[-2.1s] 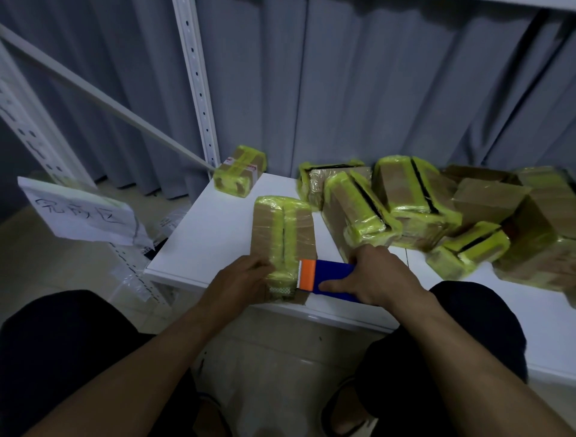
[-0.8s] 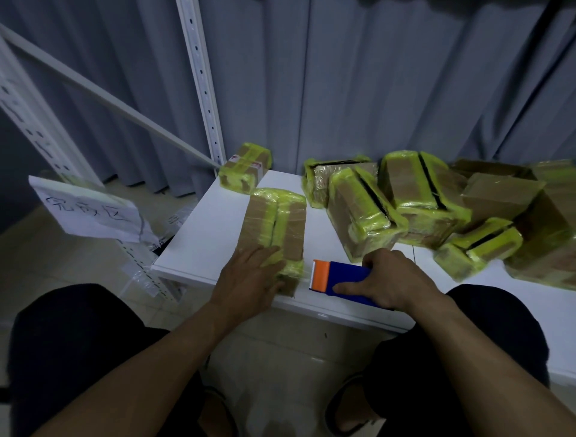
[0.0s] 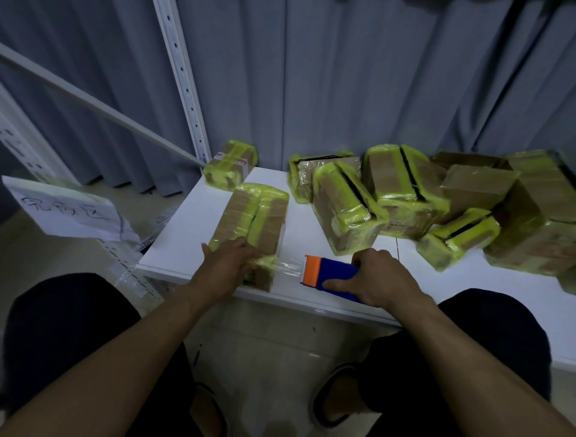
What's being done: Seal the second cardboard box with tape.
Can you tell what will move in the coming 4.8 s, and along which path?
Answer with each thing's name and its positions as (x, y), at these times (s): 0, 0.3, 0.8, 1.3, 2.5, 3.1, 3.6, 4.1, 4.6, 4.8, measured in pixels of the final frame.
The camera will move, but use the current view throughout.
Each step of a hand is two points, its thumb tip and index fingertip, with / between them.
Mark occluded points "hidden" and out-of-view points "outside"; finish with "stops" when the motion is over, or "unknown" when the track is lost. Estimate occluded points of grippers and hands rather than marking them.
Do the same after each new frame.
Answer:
blue and orange tape dispenser: (337, 278) (320, 273) (302, 272) (305, 266) (315, 241) (325, 246) (307, 265) (297, 266) (286, 265) (283, 265)
yellow-taped cardboard box with white label: (251, 232) (251, 228) (250, 228) (250, 227) (247, 233) (263, 226) (268, 225) stops
left hand: (252, 261)/(261, 255) (279, 274)/(266, 258) (276, 274)/(265, 257) (270, 274)/(261, 259) (244, 254)/(248, 217) (272, 266)/(266, 241) (249, 232)/(252, 226) (247, 241)/(251, 244) (244, 244)/(249, 248) (241, 245)/(243, 248)
right hand: (323, 285)/(356, 278) (305, 279)/(337, 267) (289, 275)/(318, 265) (288, 271)/(312, 259) (306, 234)/(330, 255) (317, 237)/(338, 255) (296, 257)/(318, 267) (292, 263)/(310, 270) (281, 261)/(295, 267) (277, 260)/(292, 267)

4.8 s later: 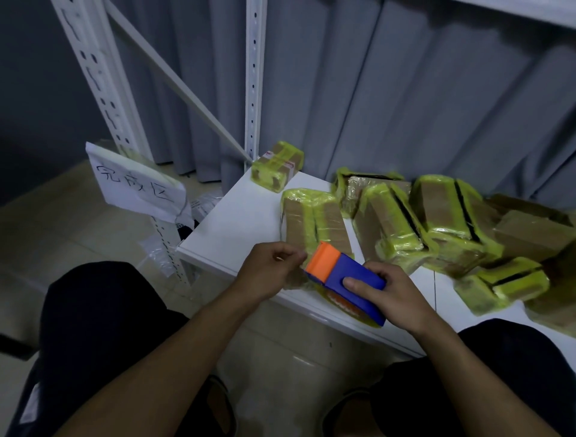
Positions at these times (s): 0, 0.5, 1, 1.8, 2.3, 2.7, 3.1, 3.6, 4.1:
blue and orange tape dispenser: (347, 283) (347, 276) (327, 262) (329, 255) (336, 257) (345, 269) (353, 271) stops
left hand: (303, 253)/(304, 257) (252, 240)/(254, 243) (262, 260)/(262, 260) (286, 256)/(280, 253) (296, 257)/(296, 236) (312, 282)/(311, 250) (307, 278)/(306, 251) (285, 279)/(300, 260) (306, 280)/(308, 261)
right hand: (346, 278)/(353, 286) (338, 275)/(361, 285) (311, 263)/(343, 249) (312, 261)/(345, 244) (320, 261)/(349, 248) (330, 273)/(361, 267) (340, 276)/(368, 265) stops

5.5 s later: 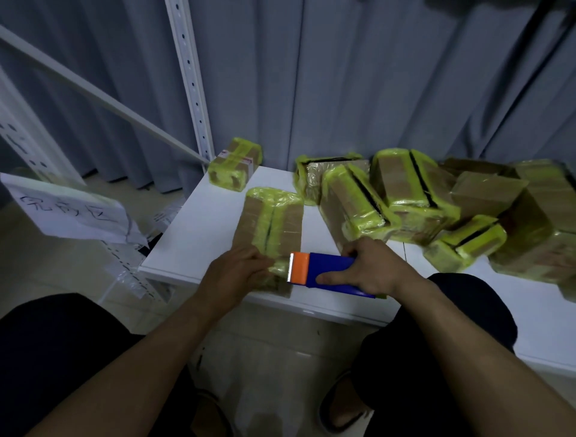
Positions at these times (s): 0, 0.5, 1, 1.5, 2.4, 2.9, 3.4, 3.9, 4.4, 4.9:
blue and orange tape dispenser: (328, 274) (331, 274) (321, 277) (336, 279) (298, 269) (310, 262) (298, 253) (272, 200) (302, 181) (414, 200)
yellow-taped cardboard box with white label: (269, 237) (265, 236) (250, 231) (250, 229) (248, 225) (248, 225) (226, 230) (207, 194) stops
left hand: (268, 273)/(272, 263) (272, 282)/(285, 259) (248, 264)/(258, 251) (271, 270)/(257, 255) (269, 266)/(257, 255) (277, 264)/(254, 240) (242, 273)/(235, 249) (219, 220)/(216, 213) (254, 201)/(237, 173) (355, 200)/(350, 172)
right hand: (318, 280)/(346, 273) (318, 282)/(346, 271) (311, 281)/(335, 274) (324, 279)/(353, 281) (284, 270)/(312, 267) (296, 258)/(326, 265) (280, 242)/(312, 259) (257, 191)/(284, 207) (292, 162)/(305, 188) (411, 175)/(411, 204)

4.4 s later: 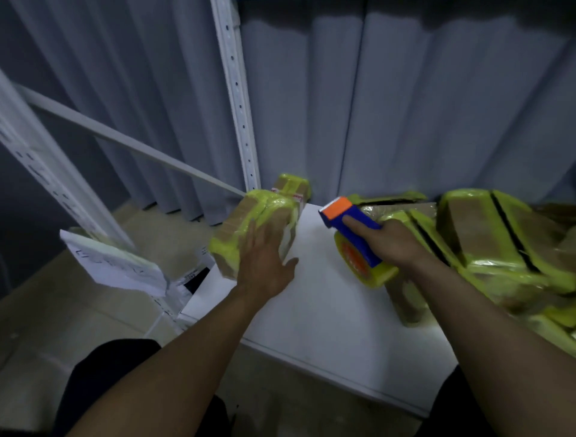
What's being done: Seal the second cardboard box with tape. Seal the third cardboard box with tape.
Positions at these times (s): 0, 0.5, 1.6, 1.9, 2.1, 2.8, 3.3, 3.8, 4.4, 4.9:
blue and orange tape dispenser: (356, 239) (516, 277) (446, 287) (436, 283) (426, 286) (436, 286) (432, 286) (433, 304) (417, 312) (408, 318)
oblong yellow-taped cardboard box: (425, 268) (426, 271) (409, 345) (402, 339) stops
left hand: (300, 258)/(282, 224) (423, 260)/(416, 223) (375, 343)/(369, 277) (365, 334)/(364, 295) (372, 305)/(352, 273) (381, 233)/(389, 240) (365, 238)/(367, 248) (314, 255)/(313, 263) (314, 288)/(272, 279) (332, 311)/(322, 306)
right hand: (345, 218)/(361, 246) (512, 245)/(510, 280) (439, 256)/(451, 283) (428, 259)/(442, 284) (423, 258)/(435, 289) (443, 278)/(440, 283) (426, 279)/(435, 285) (410, 286)/(436, 297) (384, 301)/(426, 296) (368, 307)/(417, 298)

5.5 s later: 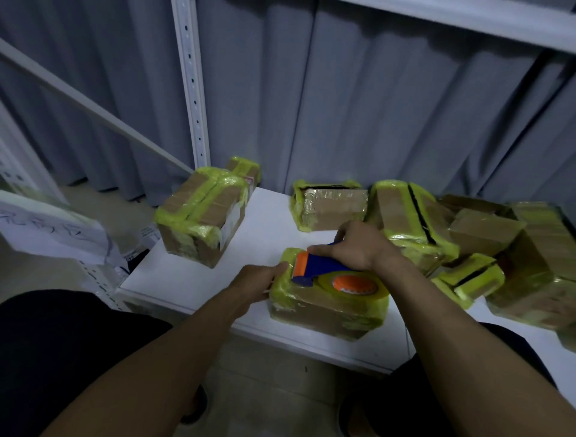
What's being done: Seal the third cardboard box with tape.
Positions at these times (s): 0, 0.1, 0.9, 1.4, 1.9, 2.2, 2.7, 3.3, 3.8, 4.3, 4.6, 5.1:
blue and orange tape dispenser: (337, 273) (339, 273) (348, 267) (341, 269) (335, 267) (362, 272) (345, 270) (366, 281) (347, 276) (374, 293) (366, 296) (369, 311)
oblong yellow-taped cardboard box: (328, 296) (328, 296) (334, 296) (313, 292) (308, 289) (309, 291) (290, 286) (294, 285) (276, 273) (283, 270) stops
left hand: (288, 261)/(285, 272) (286, 261)/(285, 267) (302, 303)/(292, 249) (278, 296)/(275, 247) (298, 301)/(279, 252) (297, 304)/(281, 250) (304, 305)/(287, 252) (309, 302)/(292, 254) (316, 304)/(300, 252) (314, 300)/(300, 249) (322, 312)/(322, 260) (317, 306)/(316, 257)
right hand: (307, 246)/(338, 252) (314, 241)/(334, 240) (344, 241)/(367, 262) (331, 240)/(361, 261) (328, 239)/(360, 260) (352, 244)/(376, 265) (328, 244)/(345, 262) (356, 255)/(376, 276) (339, 247)/(358, 273) (371, 270)/(379, 287) (368, 272)/(376, 290) (349, 283)/(372, 303)

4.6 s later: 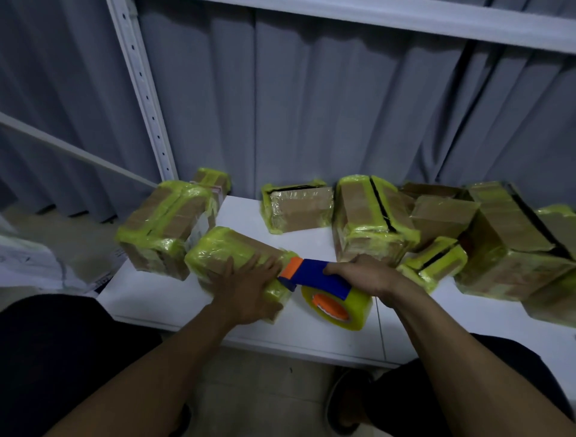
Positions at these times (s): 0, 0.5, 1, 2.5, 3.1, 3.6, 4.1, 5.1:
blue and orange tape dispenser: (326, 289) (330, 303) (358, 334) (311, 304) (318, 302) (347, 298) (356, 290) (322, 312)
oblong yellow-taped cardboard box: (243, 272) (244, 270) (248, 269) (245, 268) (246, 266) (243, 261) (277, 258) (270, 258)
left hand: (287, 310)/(284, 259) (282, 305)/(280, 257) (282, 305)/(282, 260) (289, 290)/(280, 258) (285, 293)/(280, 259) (282, 284)/(277, 252) (278, 297)/(293, 261) (278, 285)/(282, 283)
right hand: (324, 266)/(336, 283) (307, 278)/(333, 296) (333, 307)/(361, 325) (296, 292)/(325, 297) (296, 293)/(325, 292) (330, 273)/(354, 297) (350, 268)/(364, 298) (319, 307)/(340, 323)

